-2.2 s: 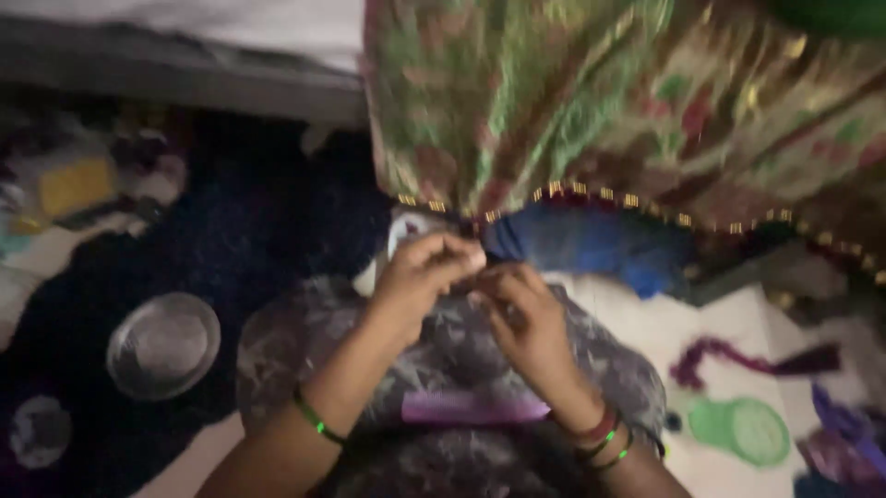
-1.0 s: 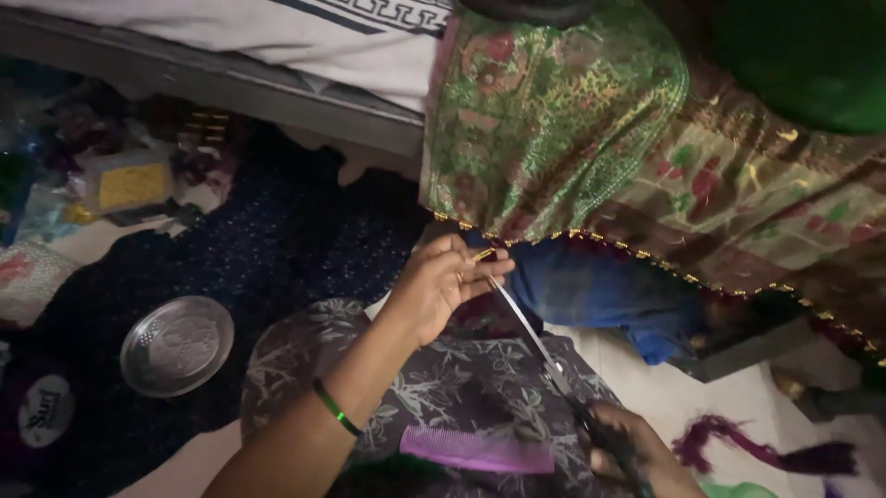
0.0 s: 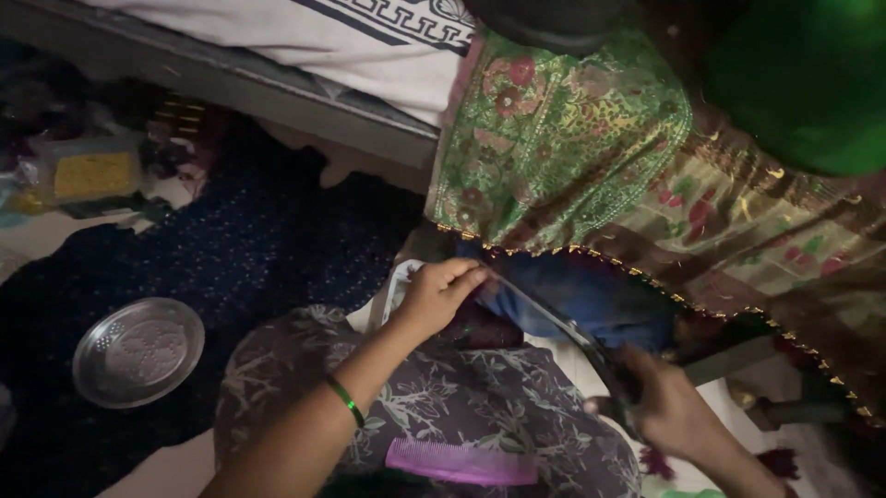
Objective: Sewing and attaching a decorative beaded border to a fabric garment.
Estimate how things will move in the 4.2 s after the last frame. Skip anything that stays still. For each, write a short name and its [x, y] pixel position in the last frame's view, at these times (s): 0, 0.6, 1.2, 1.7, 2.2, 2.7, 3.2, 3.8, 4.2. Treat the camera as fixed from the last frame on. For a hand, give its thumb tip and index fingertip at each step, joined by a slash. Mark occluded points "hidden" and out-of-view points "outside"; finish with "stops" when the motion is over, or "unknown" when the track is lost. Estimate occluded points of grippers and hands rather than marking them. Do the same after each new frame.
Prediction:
black-handled scissors: [581, 339] [536, 304] [588, 447] [538, 442] stops
maroon silk thread bundle: [485, 277] [477, 284] [407, 383] [392, 407] [435, 346] [423, 336] [515, 343] [532, 353] [609, 366]
green and brown sari with beaded edge: [602, 152] [597, 154] [595, 179] stops
left hand: [484, 275]/[490, 279] [480, 277]/[485, 284] [403, 378]/[411, 386] [375, 408]/[387, 417] [379, 333]/[391, 338] [400, 281]/[415, 289] [508, 370]/[517, 319] [517, 410]/[526, 329] [477, 388]/[472, 387]
right hand: [581, 406]/[610, 370] [561, 371]/[596, 338] [614, 476]/[602, 461] [438, 385]/[419, 370] [503, 344]/[498, 331] [446, 385]/[439, 375] [517, 349]/[516, 341] [532, 374]/[533, 361] [724, 353]/[718, 363]

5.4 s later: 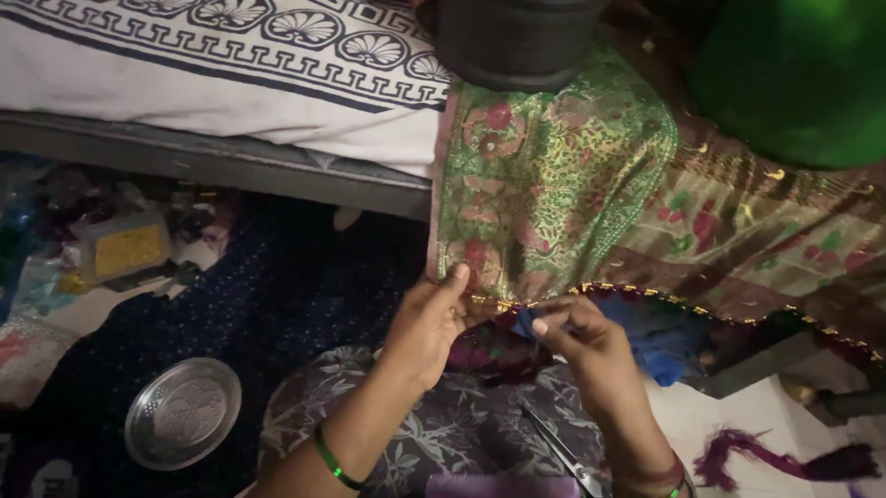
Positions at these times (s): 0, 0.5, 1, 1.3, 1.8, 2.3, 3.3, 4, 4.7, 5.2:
maroon silk thread bundle: [533, 349] [516, 323] [517, 321] [515, 322] [521, 326] [524, 320] hidden [491, 331] [499, 332] [555, 265]
left hand: [466, 272]/[483, 266] [491, 311]/[489, 306] [491, 316]/[489, 304] [490, 318]/[487, 311] [492, 323]/[492, 303] [450, 303]/[453, 290] [491, 302]/[494, 314] [489, 299]/[500, 300] [492, 288]/[510, 291] [491, 290]/[513, 300]
right hand: [542, 326]/[540, 328] [515, 315]/[506, 317] [527, 323]/[524, 318] [526, 323]/[528, 317] [518, 322]/[518, 315] [507, 321]/[507, 314] [541, 338]/[543, 315] [507, 302]/[506, 288] [547, 278]/[557, 270] [671, 196]/[693, 199]

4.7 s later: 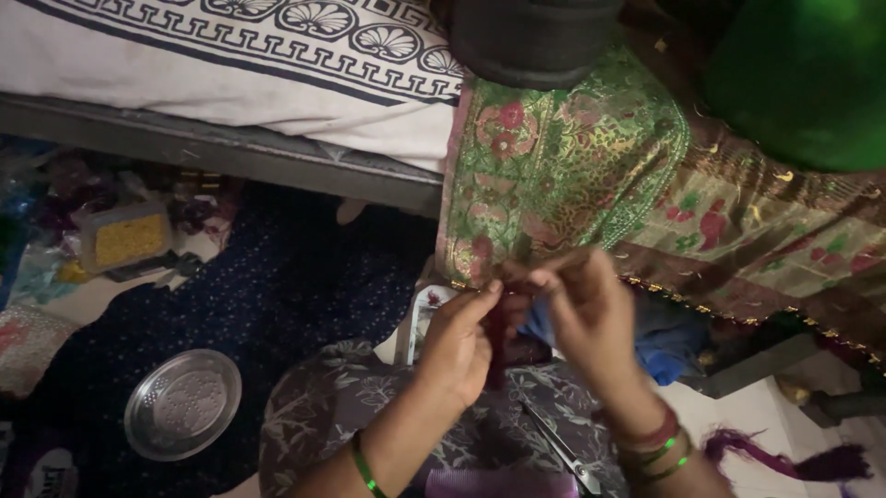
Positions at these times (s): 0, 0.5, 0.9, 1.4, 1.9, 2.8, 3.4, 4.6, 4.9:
pink plastic comb: [501, 484] [501, 484] [501, 484] [501, 484] [501, 484] [589, 365] [580, 367] [578, 347] [605, 398]
maroon silk thread bundle: [498, 329] [556, 263] [513, 378] [497, 320] [530, 310] [492, 316] [482, 326] [482, 313] [479, 327]
green and brown sari with beaded edge: [595, 187] [597, 190] [599, 192] [599, 187] [580, 232] [599, 202] [600, 169] [589, 181] [591, 187]
left hand: [492, 286]/[510, 289] [491, 288]/[512, 298] [489, 313]/[499, 307] [490, 320]/[503, 324] [522, 292]/[520, 303] [505, 283]/[515, 295] [497, 287]/[504, 297] [490, 287]/[494, 297] [494, 296]/[493, 308]
right hand: [547, 276]/[557, 269] [675, 197]/[696, 199] [590, 424]/[576, 424] [519, 296]/[501, 317] [527, 316]/[510, 326] [576, 392]/[550, 365] [567, 362]/[536, 358] [564, 362]/[534, 337] [594, 384]/[579, 377]

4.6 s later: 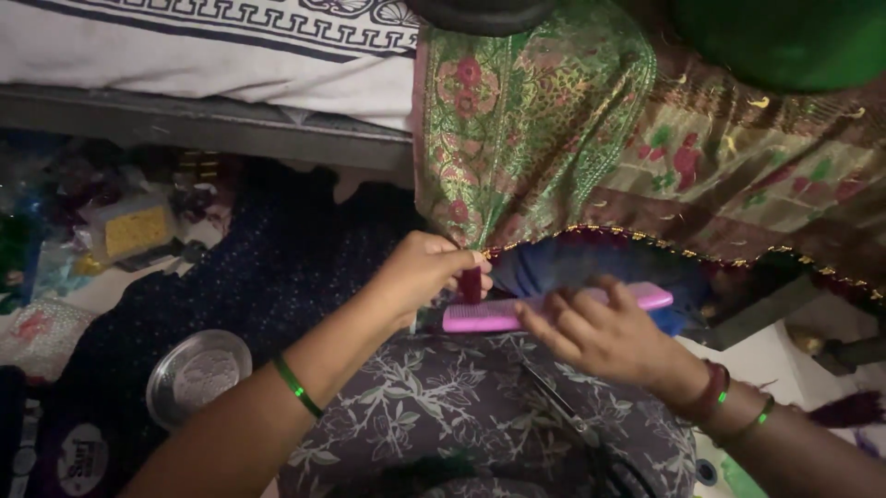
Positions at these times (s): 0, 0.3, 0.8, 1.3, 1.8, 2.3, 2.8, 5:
pink plastic comb: [556, 308] [587, 359] [602, 340] [406, 413] stops
maroon silk thread bundle: [471, 285] [465, 298] [479, 320] [471, 292] [477, 298] [485, 301] [472, 336] [466, 308]
green and brown sari with beaded edge: [570, 138] [571, 144] [577, 147] [569, 146] [582, 155] [571, 152] [578, 154] [572, 136]
left hand: [476, 257]/[483, 268] [478, 266]/[481, 279] [480, 276]/[483, 290] [472, 288]/[481, 300] [465, 287]/[461, 273] [480, 290]/[482, 288] [480, 305]/[485, 303] [484, 271]/[490, 272]
right hand: [555, 328]/[521, 304] [588, 348]/[572, 343] [594, 340]/[608, 328] [509, 390]/[505, 364] [498, 286]/[483, 301] [512, 272]/[508, 265] [507, 290]/[501, 277] [587, 417]/[570, 415]

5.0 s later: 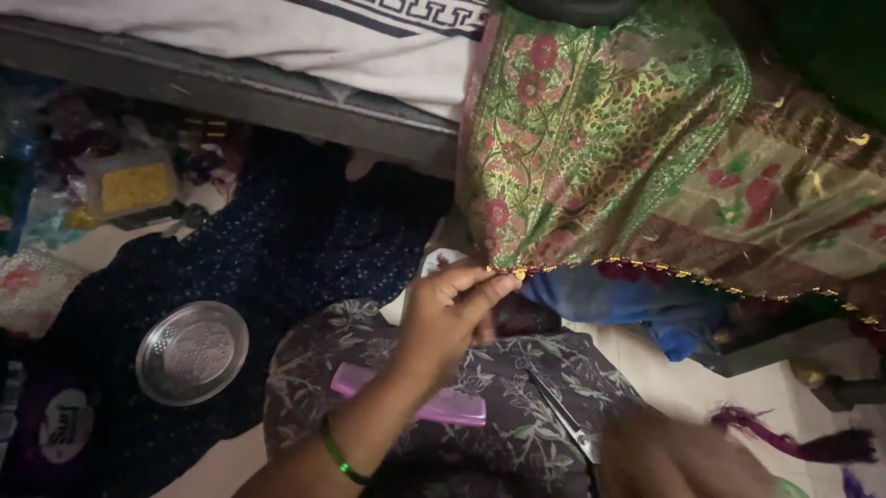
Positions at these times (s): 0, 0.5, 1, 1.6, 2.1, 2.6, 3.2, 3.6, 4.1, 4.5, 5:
maroon silk thread bundle: [486, 321] [489, 311] [489, 328] [485, 312] [483, 315] [478, 315] stops
green and brown sari with beaded edge: [630, 152] [624, 157] [628, 161] [626, 162] [627, 169] [626, 152] [616, 162] stops
thin gold thread: hidden [506, 335] [488, 322] [512, 365] [509, 346] [466, 286] [456, 310] [450, 324] [487, 282] [486, 295] [490, 306]
left hand: [511, 284]/[515, 285] [491, 283]/[502, 283] [501, 300]/[514, 299] [493, 286]/[507, 294] [495, 291]/[506, 296] [485, 295]/[483, 289] [465, 297]/[462, 287] [469, 292]/[476, 287] [468, 289]/[463, 281] [466, 294]/[470, 294] [470, 298]/[473, 289]
right hand: [606, 454]/[586, 448] [545, 347]/[527, 353] [518, 369]/[505, 327] [544, 410]/[544, 345] [549, 377]/[546, 350] [484, 298]/[454, 276] [452, 260]/[446, 252] [513, 300]/[511, 285] [489, 314]/[499, 291] [524, 316]/[534, 295] [527, 342]/[502, 317]

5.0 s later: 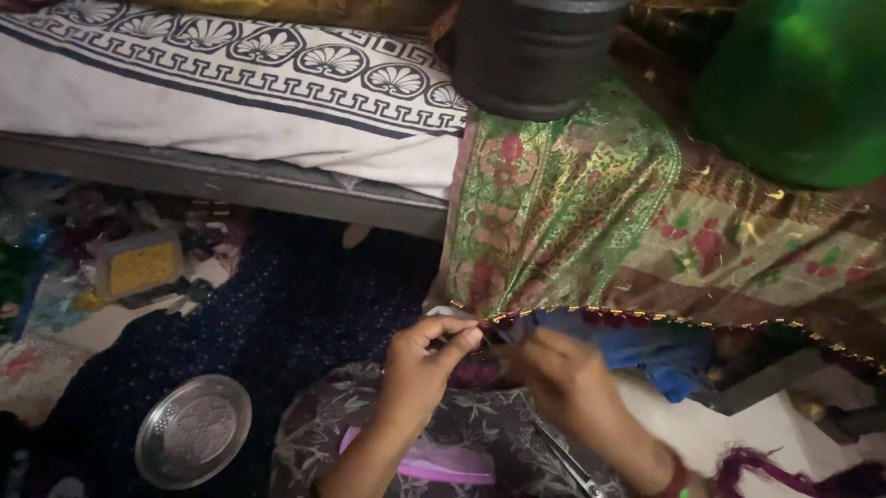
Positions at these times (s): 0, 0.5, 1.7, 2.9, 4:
thin gold thread: [494, 342] hidden [488, 307] [484, 310] hidden
right hand: [530, 372]/[506, 351] [468, 309]/[465, 300] [502, 310]/[510, 296] [498, 320]/[495, 319] [518, 341]/[510, 324]

